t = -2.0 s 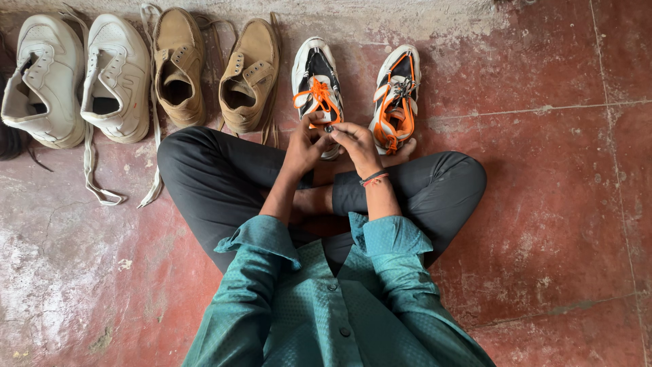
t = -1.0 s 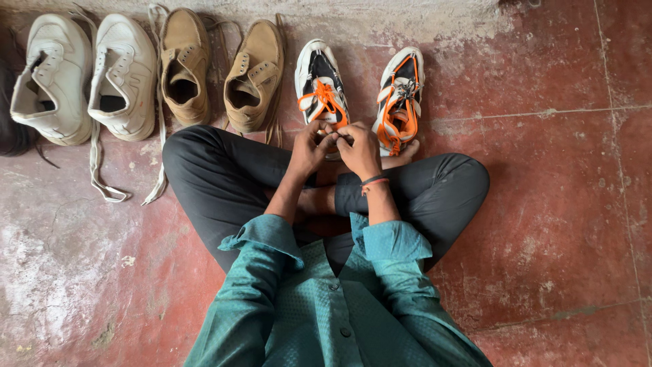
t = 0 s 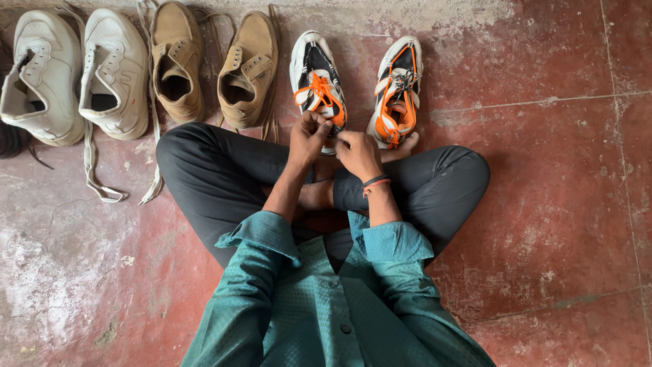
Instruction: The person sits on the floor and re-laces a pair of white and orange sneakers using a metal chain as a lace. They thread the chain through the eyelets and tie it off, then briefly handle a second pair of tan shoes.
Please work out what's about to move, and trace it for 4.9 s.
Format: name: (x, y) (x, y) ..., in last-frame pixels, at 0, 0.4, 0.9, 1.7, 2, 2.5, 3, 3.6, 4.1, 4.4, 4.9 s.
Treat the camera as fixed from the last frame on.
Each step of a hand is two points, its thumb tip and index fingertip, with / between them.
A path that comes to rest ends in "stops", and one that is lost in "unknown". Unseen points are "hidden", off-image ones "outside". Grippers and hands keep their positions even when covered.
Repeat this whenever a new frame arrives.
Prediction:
left hand: (329, 123)/(325, 125) (331, 126)/(327, 128) (326, 127)/(323, 129) (323, 135)/(320, 126) (328, 134)/(327, 127) (327, 127)/(328, 137) (322, 110)/(328, 122) (331, 133)/(328, 131) (330, 123)/(327, 125) (327, 120)/(325, 121) (334, 132)/(323, 131)
right hand: (336, 140)/(336, 142) (334, 135)/(334, 135) (347, 149)/(349, 151) (344, 143)/(346, 139) (336, 151)/(341, 149) (339, 146)/(341, 146) (336, 151)/(337, 143) (338, 145)/(339, 146) (332, 151)/(334, 155) (335, 153)/(335, 158) (332, 153)/(338, 151)

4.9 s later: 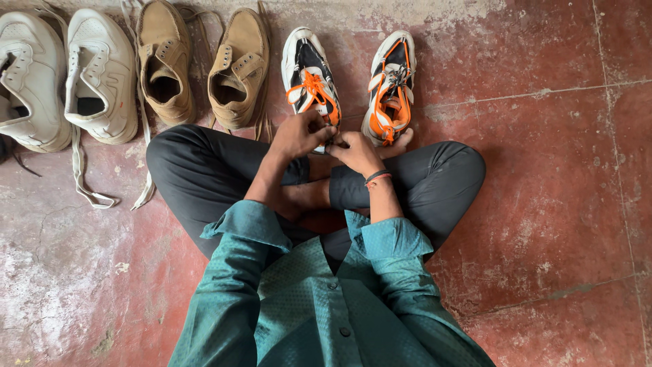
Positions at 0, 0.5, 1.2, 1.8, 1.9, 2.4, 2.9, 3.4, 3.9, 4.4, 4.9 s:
white and orange sneaker: (311, 87) (311, 87) (311, 87) (311, 87) (311, 87) (311, 87) (311, 87) (318, 78) (334, 68) (348, 50) (347, 36)
white and orange sneaker: (391, 88) (391, 88) (391, 88) (391, 88) (391, 88) (391, 88) (391, 88) (391, 88) (386, 84) (401, 43) (406, 44)
metal chain lace: (333, 140) (332, 133) (334, 128) (332, 137) (333, 138) (334, 136) (355, 68) stops
left hand: (330, 127)/(319, 126) (322, 119)/(317, 126) (327, 135)/(324, 121) (321, 138)/(319, 130) (320, 138)/(318, 132) (318, 138)/(317, 132) (310, 123)/(301, 117) (321, 115)/(301, 94) (330, 100)/(316, 76) (332, 60)/(324, 50) (344, 126)/(338, 125)
right hand: (328, 148)/(334, 146) (331, 140)/(337, 143) (337, 136)/(344, 145) (344, 134)/(344, 147) (346, 135)/(345, 146) (354, 136)/(351, 144) (354, 122)/(355, 121) (337, 110)/(343, 99) (391, 98)/(404, 81) (421, 61)/(422, 48) (412, 58)/(428, 42)

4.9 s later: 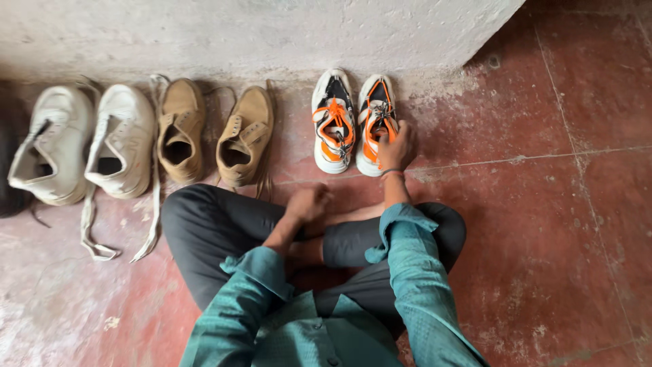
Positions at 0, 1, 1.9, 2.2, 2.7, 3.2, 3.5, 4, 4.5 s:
white and orange sneaker: (377, 124) (364, 116) stops
tan suede shoe: (246, 137) (246, 137) (248, 133) (253, 136) (262, 145) (268, 148) (274, 150) (272, 156) (273, 156)
tan shoelace: (265, 187) (253, 199) (294, 130) (331, 165) (288, 190) (286, 190) (291, 202) stops
left hand: (326, 191)/(322, 189) (290, 231)/(285, 220) (236, 163)/(225, 136) (245, 163)/(232, 139) (253, 160)/(238, 140) (241, 144)/(240, 143) (243, 140)/(246, 145) (243, 150)/(244, 145) (236, 149)/(238, 143)
right hand: (383, 134)/(395, 122) (264, 195)/(267, 195) (324, 109)/(325, 106) (390, 121)/(391, 110) (283, 138)/(284, 136) (272, 123)/(270, 118) (259, 142)/(259, 141) (285, 136)/(284, 131) (295, 148)/(295, 147)

